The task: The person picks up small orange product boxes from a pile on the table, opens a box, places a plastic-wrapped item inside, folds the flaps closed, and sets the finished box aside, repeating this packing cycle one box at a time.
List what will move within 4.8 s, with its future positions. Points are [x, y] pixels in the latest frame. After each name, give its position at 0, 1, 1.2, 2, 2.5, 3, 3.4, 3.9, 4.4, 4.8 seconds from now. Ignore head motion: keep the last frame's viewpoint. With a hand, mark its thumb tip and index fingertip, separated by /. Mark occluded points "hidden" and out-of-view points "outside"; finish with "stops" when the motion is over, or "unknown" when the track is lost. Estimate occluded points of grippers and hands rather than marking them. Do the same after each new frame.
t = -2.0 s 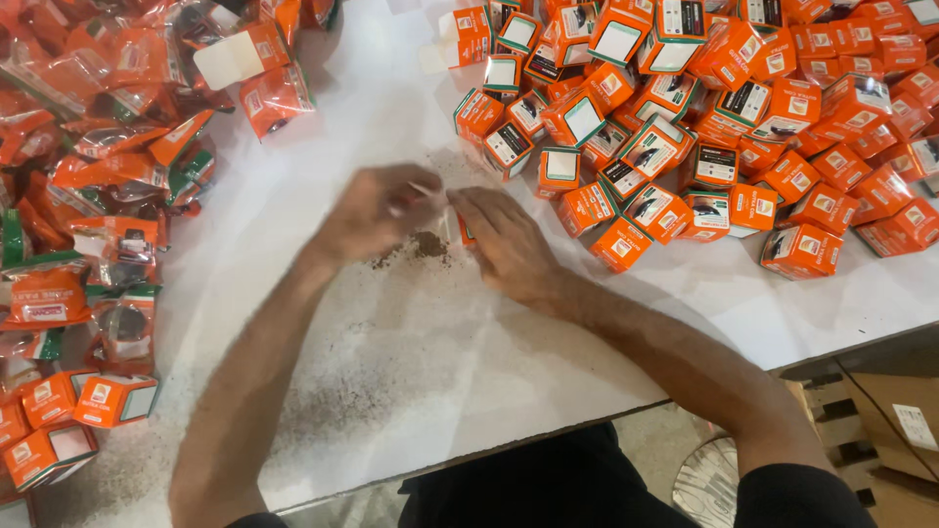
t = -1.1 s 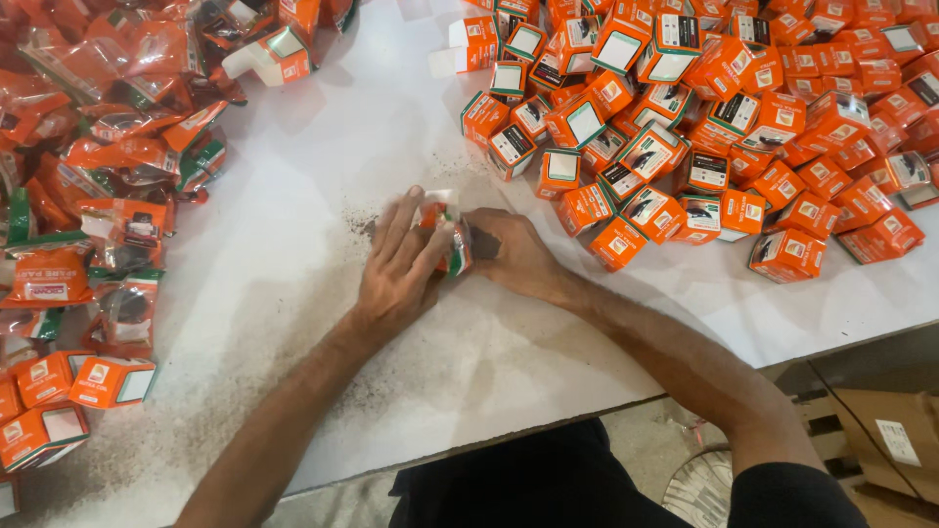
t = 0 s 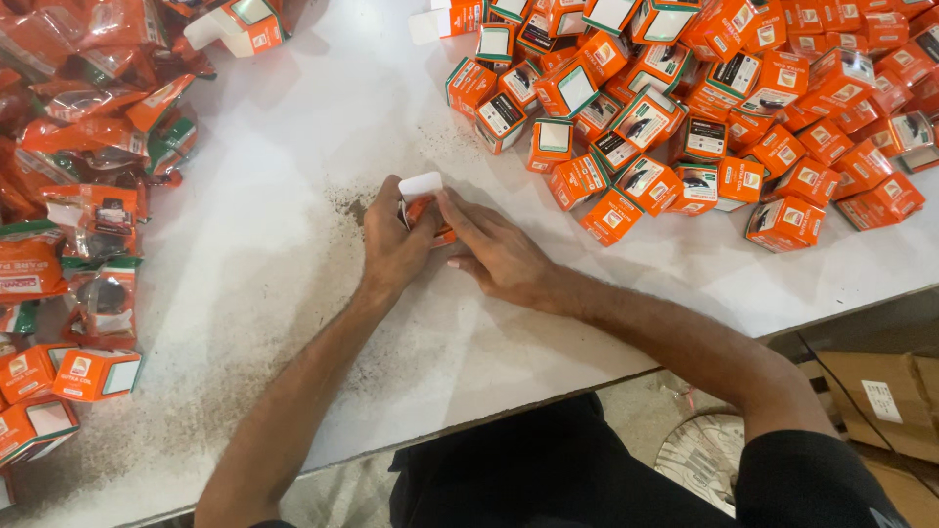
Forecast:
small orange product box: [428, 214] [442, 220] [442, 217] [433, 219] [435, 221] [434, 222] [441, 219] [433, 223] [503, 95] [559, 32]
small orange product box: [249, 26] [249, 26] [249, 26] [249, 26] [249, 26] [249, 26] [249, 26] [249, 26] [249, 26] [386, 118]
left hand: [432, 205]/[419, 193] [438, 242]/[440, 215] [442, 236]/[438, 218] [425, 249]/[428, 232] [410, 242]/[421, 226] [410, 244]/[422, 225] [413, 224]/[420, 220] [420, 252]/[423, 237] [338, 156]/[330, 110] [367, 93]/[375, 78]
right hand: [451, 263]/[445, 192] [447, 238]/[460, 198] [447, 240]/[457, 201] [448, 244]/[445, 219] [450, 241]/[446, 215] [453, 243]/[444, 218] [446, 242]/[440, 212] [447, 244]/[434, 213] [489, 157]/[495, 118] [437, 222]/[458, 142]

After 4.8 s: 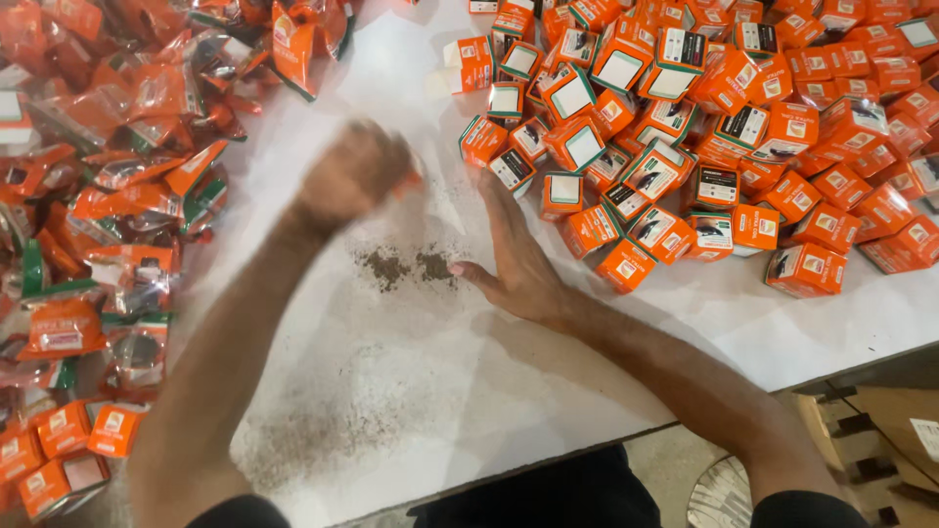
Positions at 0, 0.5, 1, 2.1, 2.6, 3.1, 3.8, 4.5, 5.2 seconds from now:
small orange product box: [403, 179] [449, 245] [453, 261] [453, 256] [442, 257] [441, 258] [451, 264] [461, 265] [577, 100]
orange plastic-wrapped item: [301, 51] [343, 34] [433, 263] [458, 261] [440, 255] [442, 256] hidden hidden hidden
left hand: [386, 151]/[393, 138] [357, 77]/[350, 45] [419, 275]/[415, 259] [466, 276]/[451, 248] [451, 255]/[422, 221] [439, 263]/[453, 238] [456, 287]/[449, 249] [452, 283]/[449, 279] [120, 91]/[12, 61]
right hand: [453, 270]/[472, 195] [466, 273]/[460, 223] [464, 285]/[456, 239] [473, 281]/[461, 235] [463, 284]/[456, 233] [468, 285]/[455, 234] [465, 277]/[474, 244] [464, 279]/[461, 236] [476, 271]/[471, 216]

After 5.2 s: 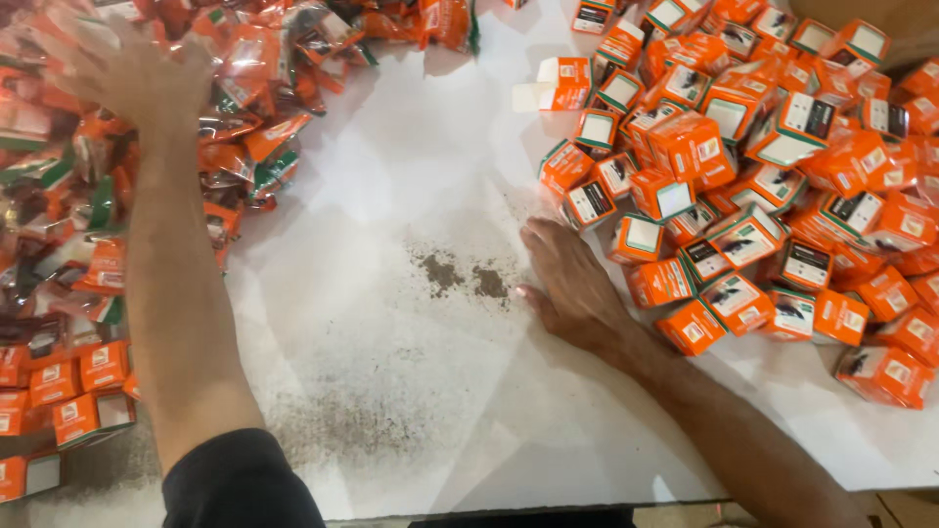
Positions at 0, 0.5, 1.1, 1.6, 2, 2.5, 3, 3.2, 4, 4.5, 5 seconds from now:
small orange product box: hidden outside [345, 46] [385, 144] stops
small orange product box: hidden hidden hidden hidden outside [410, 62] [410, 62] [410, 62] [410, 62] [410, 62] hidden
small orange product box: hidden hidden hidden hidden [305, 11] [342, 102] [463, 102] stops
small orange product box: hidden hidden hidden hidden hidden hidden hidden outside [499, 280] [486, 255] [495, 264]
orange plastic-wrapped item: hidden hidden hidden hidden hidden hidden hidden hidden [280, 150] [268, 138] [419, 236]
left hand: [215, 42]/outside outside [343, 79]/[311, 21] outside [345, 62]/outside [319, 113]/[340, 59] unknown
right hand: [524, 290]/[532, 235] [540, 293]/[553, 235] [563, 297]/[566, 252] [568, 317]/[567, 272] [565, 310]/[564, 268] [564, 311]/[564, 277] [561, 330]/[561, 295] [556, 331]/[557, 295] [500, 313]/[520, 244] [490, 281]/[503, 230] [498, 296]/[503, 242]

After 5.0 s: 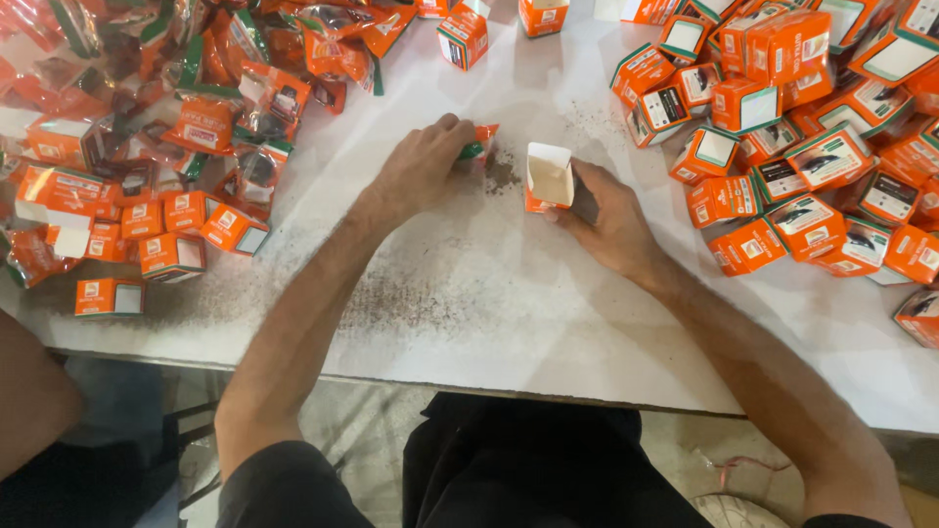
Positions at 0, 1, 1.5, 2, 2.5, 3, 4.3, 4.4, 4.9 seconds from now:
small orange product box: [464, 35] [464, 35] [464, 35] [464, 35] [464, 35] [489, 40] [562, 195] [564, 193] [552, 193]
small orange product box: [549, 182] [543, 195] [544, 196] [553, 205] [551, 193] [761, 117] [761, 215] stops
orange plastic-wrapped item: [477, 144] [544, 194] [545, 196] hidden hidden hidden hidden hidden hidden
left hand: [476, 166]/[469, 137] [548, 200]/[536, 167] [528, 184]/[541, 184] [542, 216]/[560, 192] [546, 237]/[548, 212] [499, 56]/[479, 33] [568, 232]/[568, 194] [557, 227]/[564, 198] [552, 193]/[546, 178]
right hand: [547, 214]/[561, 160] [551, 234]/[565, 181] [558, 232]/[557, 184] [563, 226]/[572, 186] [565, 233]/[553, 206] [562, 202]/[602, 135] [552, 235]/[566, 185] [550, 234]/[566, 186] [550, 233]/[574, 177]

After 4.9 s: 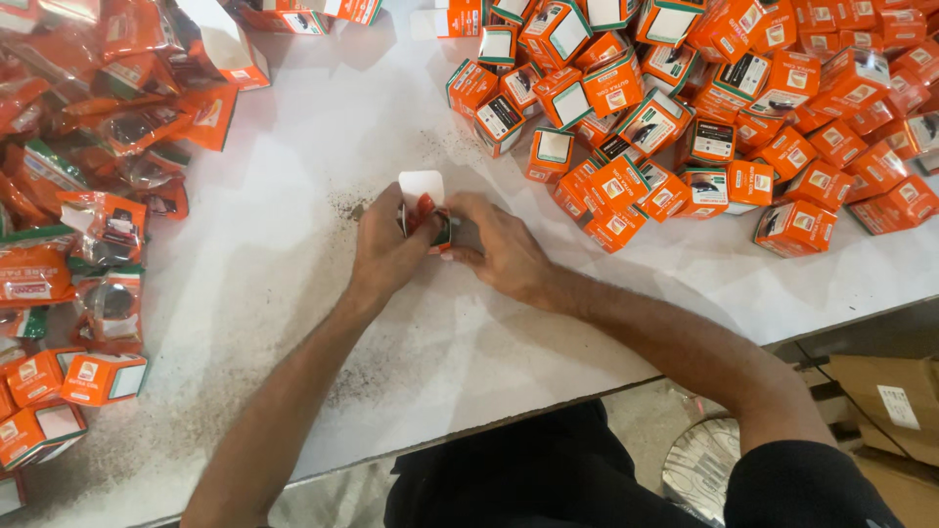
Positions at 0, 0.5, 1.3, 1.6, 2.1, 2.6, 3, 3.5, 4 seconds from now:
small orange product box: [427, 223] [429, 232] [427, 233] [610, 137] hidden hidden hidden hidden hidden
small orange product box: [461, 18] [461, 18] [461, 18] [461, 18] [461, 18] [461, 18] outside outside [577, 214]
heap of orange boxes: [698, 111] [698, 111] [698, 111] [698, 111] [699, 99] [701, 107] [729, 113] [738, 109] [757, 107]
left hand: [435, 217]/[426, 204] [417, 222]/[422, 212] [426, 272]/[427, 249] [452, 246]/[407, 164] [657, 242]/[592, 131] [460, 5]/outside outside outside [540, 219]/[569, 199]
right hand: [446, 256]/[447, 198] [450, 255]/[443, 220] [445, 256]/[429, 211] [563, 171]/[591, 120] [647, 252]/[771, 190] [684, 260]/[822, 201] [680, 262]/[816, 198] [682, 261]/[825, 194] [569, 275]/[624, 183]

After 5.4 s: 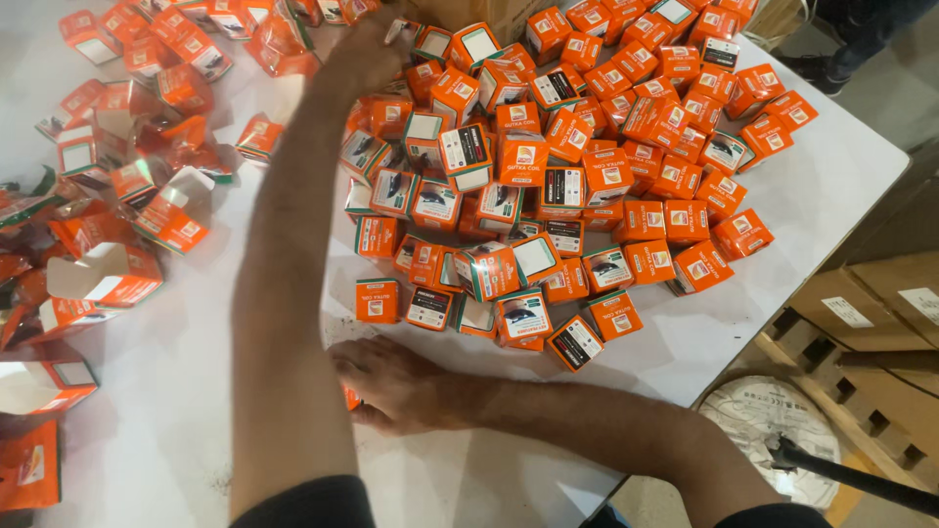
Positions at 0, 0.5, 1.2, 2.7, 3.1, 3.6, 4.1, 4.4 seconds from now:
small orange product box: [349, 393] [331, 393] [334, 396] [337, 368] [328, 372] [334, 376] [337, 389] [346, 382]
small orange product box: [406, 35] [424, 78] [403, 102] hidden hidden hidden hidden hidden
small orange product box: [293, 84] [293, 84] [310, 64] [139, 269] [122, 261] stops
bunch of orange plastic packets: hidden hidden hidden [20, 258] [8, 274] [39, 258] [22, 226] [80, 253]
left hand: [416, 32]/outside [440, 76]/[433, 39] [337, 40]/outside [162, 277]/[110, 201] [77, 315]/[18, 285] [88, 273]/[40, 245] [11, 212]/outside [135, 239]/[79, 213]
right hand: [357, 417]/[322, 377] [352, 417]/[315, 365] [355, 418]/[313, 366] [349, 392]/[323, 343] [348, 391]/[320, 342] [356, 392]/[329, 340] [363, 404]/[333, 356] [368, 397]/[342, 350]

